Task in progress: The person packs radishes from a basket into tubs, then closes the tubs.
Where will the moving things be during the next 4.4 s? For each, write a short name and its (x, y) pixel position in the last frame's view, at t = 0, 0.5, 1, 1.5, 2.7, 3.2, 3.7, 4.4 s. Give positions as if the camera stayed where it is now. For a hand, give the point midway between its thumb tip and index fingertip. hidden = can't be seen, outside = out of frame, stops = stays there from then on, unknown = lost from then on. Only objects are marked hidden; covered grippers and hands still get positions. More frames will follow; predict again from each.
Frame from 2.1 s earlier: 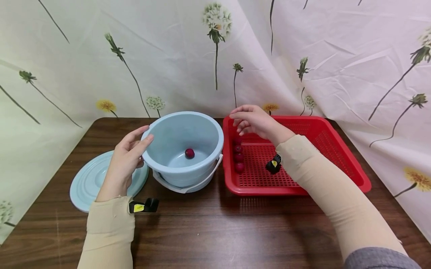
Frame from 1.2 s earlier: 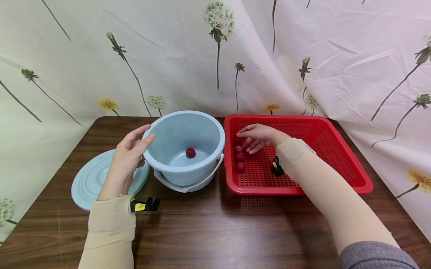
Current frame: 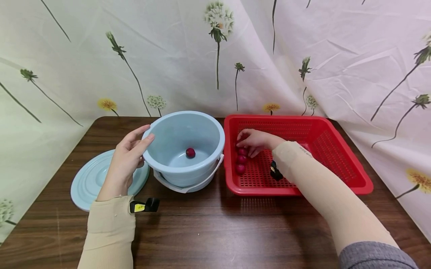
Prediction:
small dark red radish: (240, 143) (239, 143) (240, 141) (241, 137) (233, 117) (225, 115) (219, 116) (212, 123)
right hand: (229, 144) (229, 145) (229, 140) (231, 131) (224, 113) (217, 112) (211, 113) (203, 120)

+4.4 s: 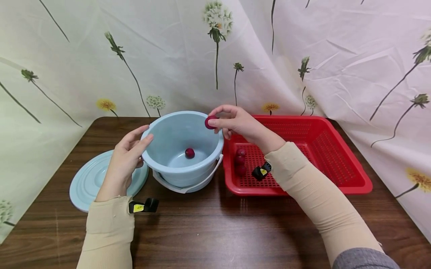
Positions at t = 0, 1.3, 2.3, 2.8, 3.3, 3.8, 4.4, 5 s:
small dark red radish: (211, 123) (195, 165) stops
small dark red radish: (240, 152) (240, 152) (240, 152) (240, 152) (240, 152) (240, 151) (239, 148) (237, 134)
right hand: (202, 120) (218, 121) (228, 142) (231, 147) (230, 152) (229, 154) (229, 147) (226, 133)

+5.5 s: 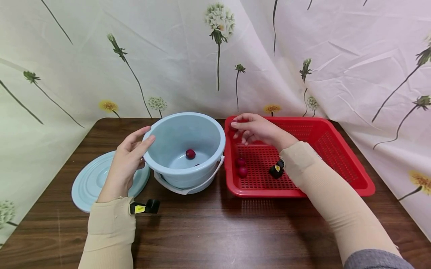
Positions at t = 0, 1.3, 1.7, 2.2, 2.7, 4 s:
small dark red radish: (233, 127) (215, 126) (213, 128) (213, 129) hidden hidden
right hand: (224, 124) (206, 126) (204, 129) (204, 129) (205, 130) (227, 139)

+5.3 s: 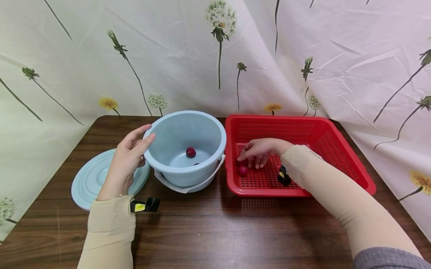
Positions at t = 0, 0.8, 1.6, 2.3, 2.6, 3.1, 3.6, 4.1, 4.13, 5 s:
small dark red radish: (241, 161) (240, 155) (237, 133) (228, 125) (221, 127) (215, 131) (212, 132) (211, 132) (211, 132) (182, 165)
right hand: (231, 160) (230, 153) (226, 133) (218, 124) (211, 125) (206, 130) (202, 132) stops

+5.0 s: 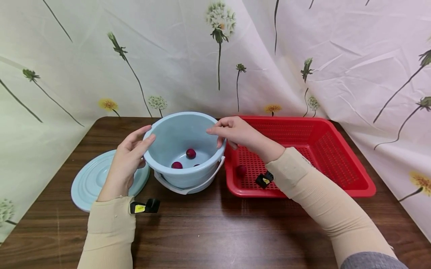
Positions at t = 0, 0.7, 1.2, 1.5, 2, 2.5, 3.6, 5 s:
small dark red radish: (241, 171) (241, 171) (241, 171) (241, 171) (241, 171) (242, 170) (240, 166) (237, 141)
right hand: (202, 134) (216, 132) (223, 149) (227, 153) (230, 162) (232, 172) (231, 169) (227, 141)

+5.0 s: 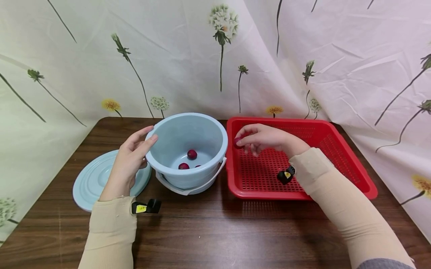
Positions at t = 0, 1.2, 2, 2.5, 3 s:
small dark red radish: (239, 142) (226, 126) (212, 140) (204, 160) (204, 160)
right hand: (229, 142) (216, 125) (210, 128) (210, 129) (198, 130)

